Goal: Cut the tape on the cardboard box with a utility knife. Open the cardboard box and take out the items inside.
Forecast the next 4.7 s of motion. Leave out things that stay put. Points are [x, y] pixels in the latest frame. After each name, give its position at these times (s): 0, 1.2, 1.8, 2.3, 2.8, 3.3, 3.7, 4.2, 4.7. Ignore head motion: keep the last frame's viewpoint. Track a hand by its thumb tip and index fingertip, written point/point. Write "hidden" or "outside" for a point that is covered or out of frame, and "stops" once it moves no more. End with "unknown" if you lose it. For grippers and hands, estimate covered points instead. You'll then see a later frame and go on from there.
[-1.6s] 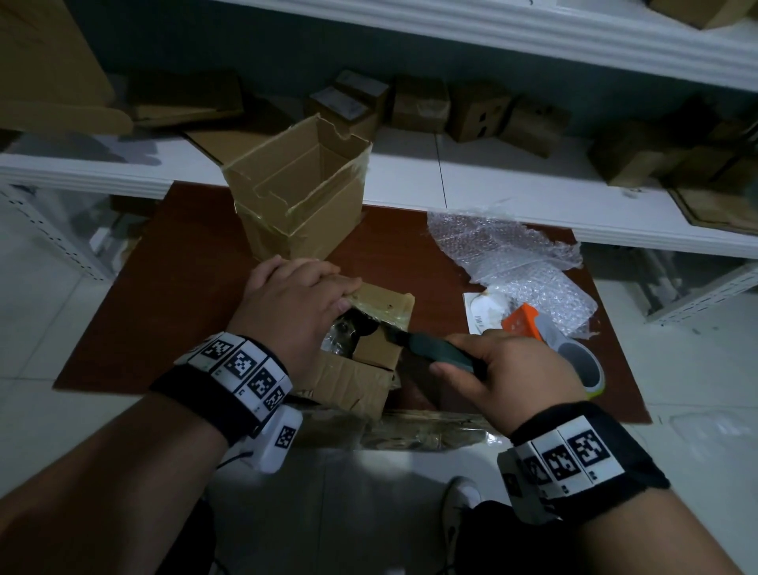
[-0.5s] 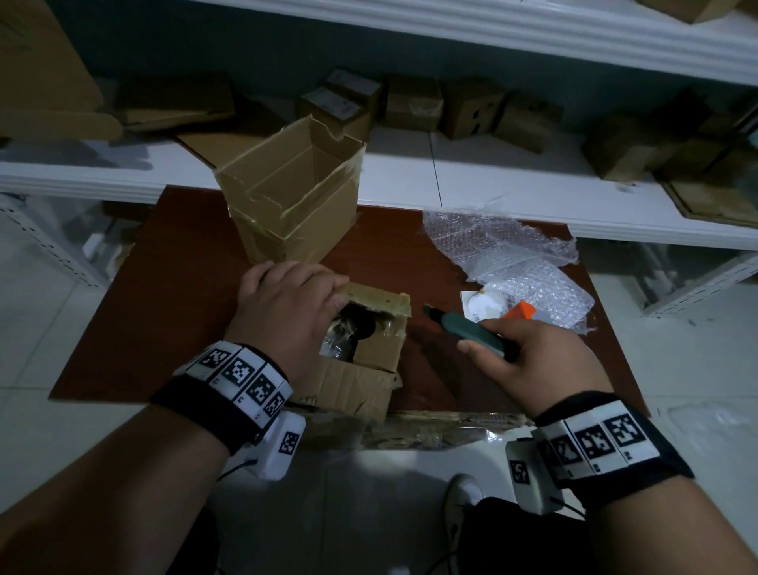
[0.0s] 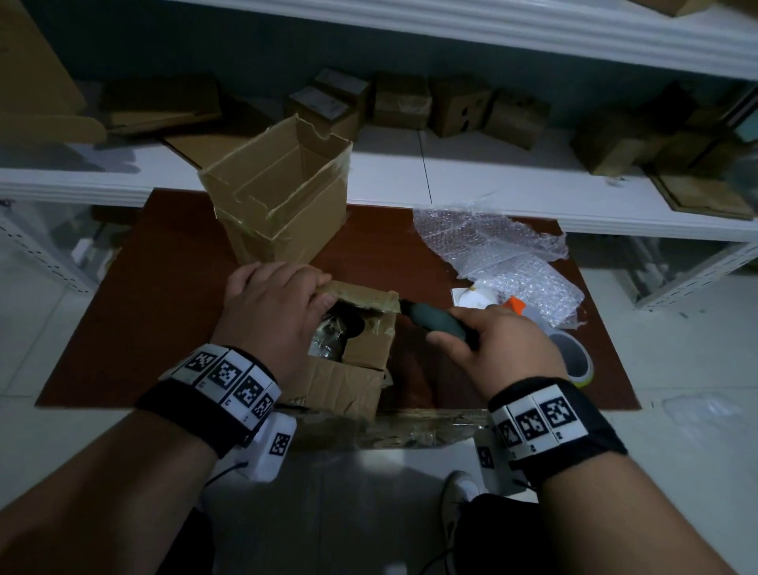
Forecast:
dark green utility knife: [438, 321] [463, 333] hidden hidden hidden [459, 331] stops
left hand: [325, 292]/[328, 282] [331, 297]/[334, 284] [334, 293]/[336, 282] [336, 288]/[326, 278] [315, 363]/[310, 318] [307, 377]/[297, 259] [314, 397]/[302, 275] [318, 375]/[299, 290] [325, 386]/[296, 270]
right hand: [428, 333]/[442, 315] [451, 355]/[472, 341] [439, 299]/[449, 300] [357, 354]/[391, 305] [377, 346]/[419, 318] [366, 355]/[371, 313] [334, 384]/[351, 343] [421, 326]/[421, 324] [393, 328]/[397, 325]

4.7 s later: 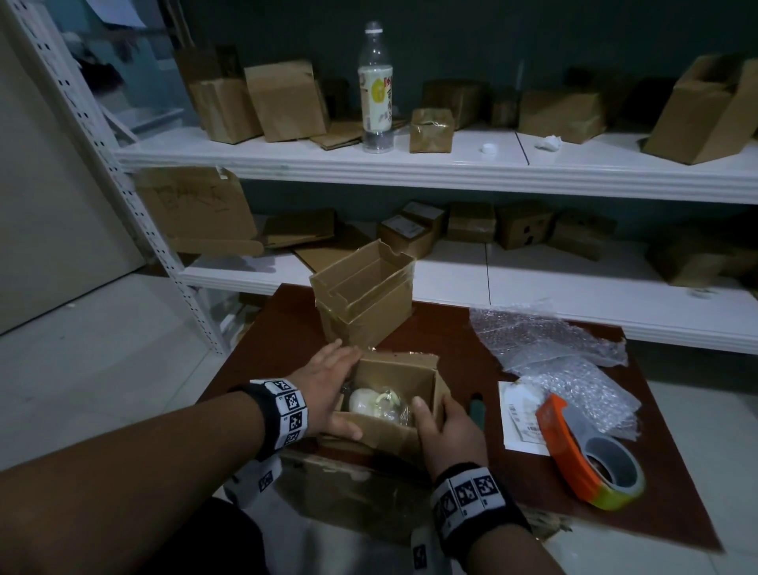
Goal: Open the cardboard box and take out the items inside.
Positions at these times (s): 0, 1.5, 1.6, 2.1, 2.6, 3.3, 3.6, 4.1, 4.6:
small taped cardboard box: [388, 405] [377, 399] [379, 396] [391, 396] [382, 393] [382, 393] [390, 391] [386, 391] [380, 390]
white item in clear plastic: [379, 405] [379, 405] [379, 405] [386, 398] [393, 352] [481, 378] [468, 373] [483, 376] [461, 381]
left hand: [365, 435]/[358, 345] [344, 391]/[320, 336] [357, 389]/[359, 341] [367, 393]/[379, 390] [368, 350]/[365, 339] [314, 380]/[272, 350] [366, 401]/[345, 361] [341, 392]/[340, 385] [350, 383]/[317, 318]
right hand: [421, 397]/[430, 398] [431, 394]/[448, 377] [432, 391]/[452, 375] [434, 391]/[455, 374] [465, 356]/[475, 336] [509, 362]/[497, 367] [489, 357]/[470, 353] [501, 358]/[480, 355] [474, 367]/[455, 362]

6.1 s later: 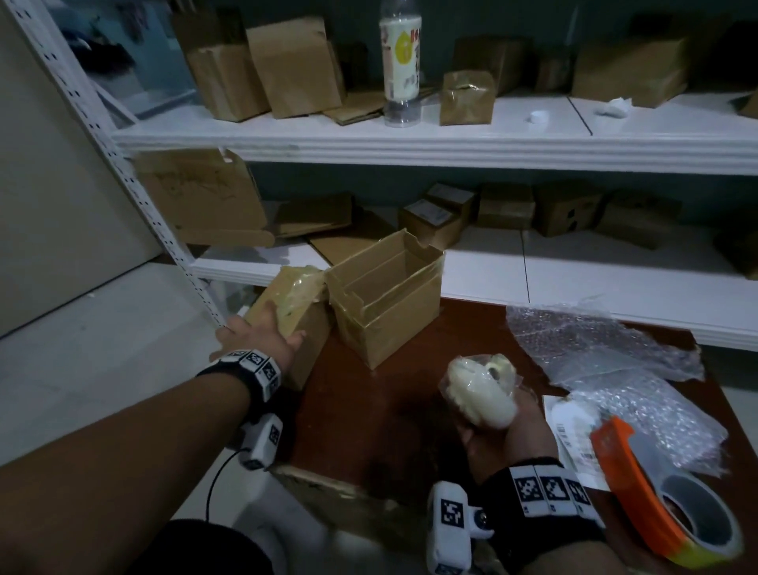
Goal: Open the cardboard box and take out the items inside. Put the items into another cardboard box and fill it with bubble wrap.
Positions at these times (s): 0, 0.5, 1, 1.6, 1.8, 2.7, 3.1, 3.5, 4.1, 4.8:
small taped cardboard box: [290, 320] [301, 293] stops
tall open cardboard box: [386, 296] [386, 296] [395, 294] [424, 369] [436, 390] [449, 398] [460, 395] [466, 394] [478, 402] [481, 352]
white item in clear plastic: [481, 390] [482, 385] [490, 387] [542, 395] [527, 393] [412, 350] hidden hidden hidden hidden
left hand: [303, 330]/[270, 308] [313, 300]/[279, 283] [381, 318]/[357, 253] [384, 399]/[389, 388] [417, 435]/[403, 377] [422, 353]/[417, 311] [435, 369]/[446, 361] [431, 391]/[432, 386] [456, 353]/[462, 355] [586, 417]/[587, 404]
right hand: [492, 370]/[470, 367] [498, 362]/[472, 357] [508, 362]/[479, 358] [567, 373]/[531, 356] [550, 367]/[529, 360] [507, 378]/[508, 373] [496, 381]/[494, 374] [505, 378]/[498, 371] [513, 392]/[504, 393] [723, 458]/[708, 455]

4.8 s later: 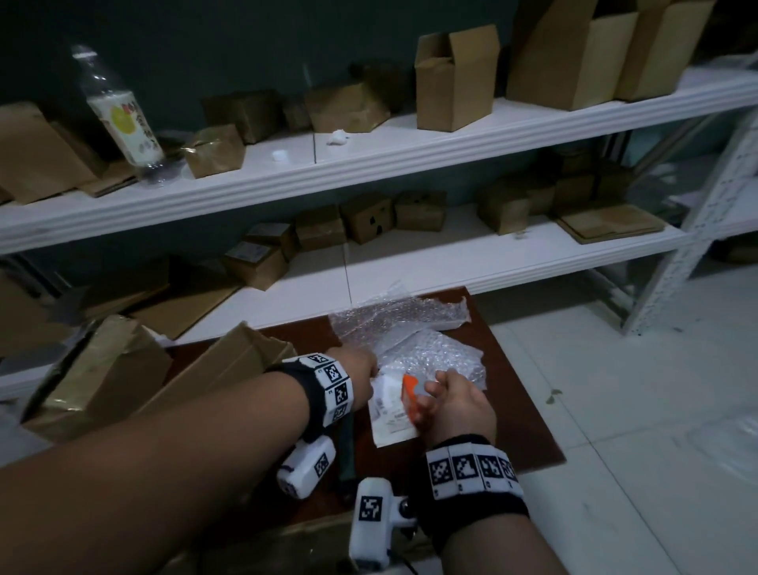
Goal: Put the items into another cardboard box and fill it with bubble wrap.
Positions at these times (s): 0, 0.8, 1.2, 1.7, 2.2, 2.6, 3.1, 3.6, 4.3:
tall open cardboard box: [225, 370] [225, 370] [225, 370] [225, 370] [225, 370] [225, 370] [225, 370] [225, 370] [208, 420]
larger bubble wrap sheet: [394, 320] [391, 297] [292, 310] [208, 391] [227, 425] [240, 393] [233, 424] [196, 455] [180, 391]
left hand: [369, 384]/[374, 373] [341, 305]/[331, 290] [166, 348]/[164, 345] [105, 408]/[130, 415] [196, 439]/[182, 415] [211, 499]/[210, 498] [215, 469]/[221, 399] [188, 433]/[158, 413] [169, 378]/[172, 362]
right hand: [440, 375]/[431, 378] [402, 362]/[394, 369] [287, 366]/[303, 348] [241, 392]/[242, 393] [232, 401]/[227, 410] [240, 412]/[242, 408] [234, 430]/[222, 410] [192, 468]/[244, 353] [259, 382]/[257, 365]

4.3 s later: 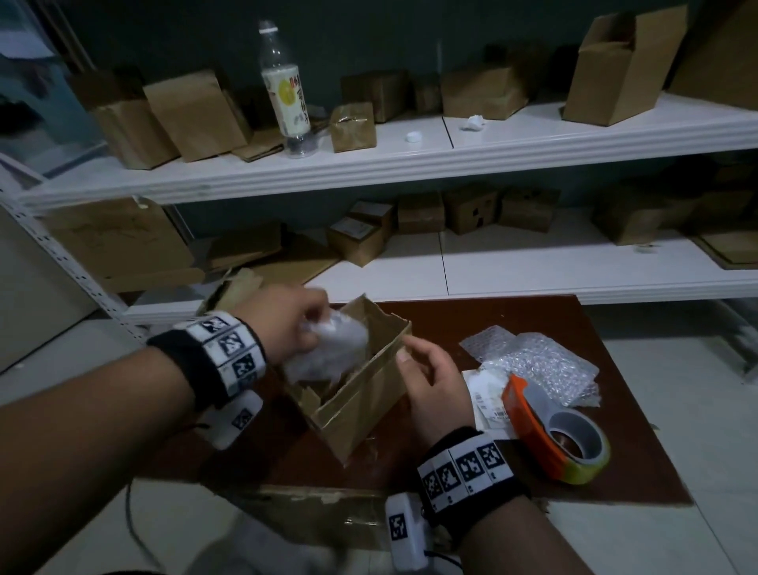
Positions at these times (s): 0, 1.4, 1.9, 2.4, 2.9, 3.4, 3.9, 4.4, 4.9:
larger bubble wrap sheet: [328, 349] [336, 390] [339, 385] [343, 380] [347, 375] hidden hidden hidden hidden
smaller bubble wrap sheet: [539, 362] [539, 362] [539, 362] [539, 362] [539, 362] [539, 362] [539, 362] [542, 343] [473, 282]
left hand: [318, 334]/[325, 321] [322, 386]/[327, 384] unknown
right hand: [398, 354]/[398, 338] [347, 374]/[373, 335] [348, 372]/[374, 332] [351, 369]/[376, 331] [419, 345]/[434, 335] [556, 350]/[548, 364] [554, 353]/[544, 367] [544, 361]/[525, 374] [515, 338]/[495, 348]

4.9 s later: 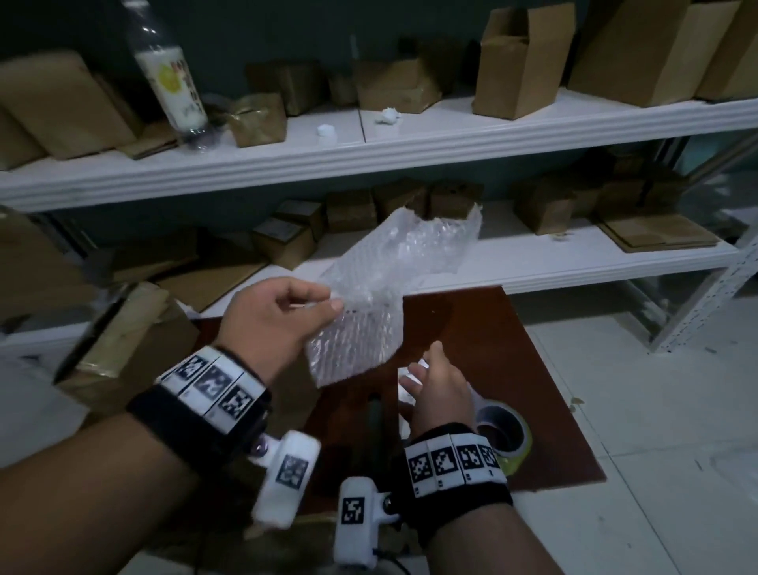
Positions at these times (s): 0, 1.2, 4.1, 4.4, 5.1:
tall open cardboard box: [290, 397] [290, 397] [282, 391] [280, 388] [267, 395]
smaller bubble wrap sheet: [381, 285] [249, 413] hidden hidden [207, 409]
left hand: [344, 305]/[331, 298] [122, 439]/[102, 400] [202, 467]/[208, 436] [204, 463]/[207, 435] [147, 467]/[168, 427]
right hand: [430, 340]/[412, 351] [229, 418]/[243, 390] unknown

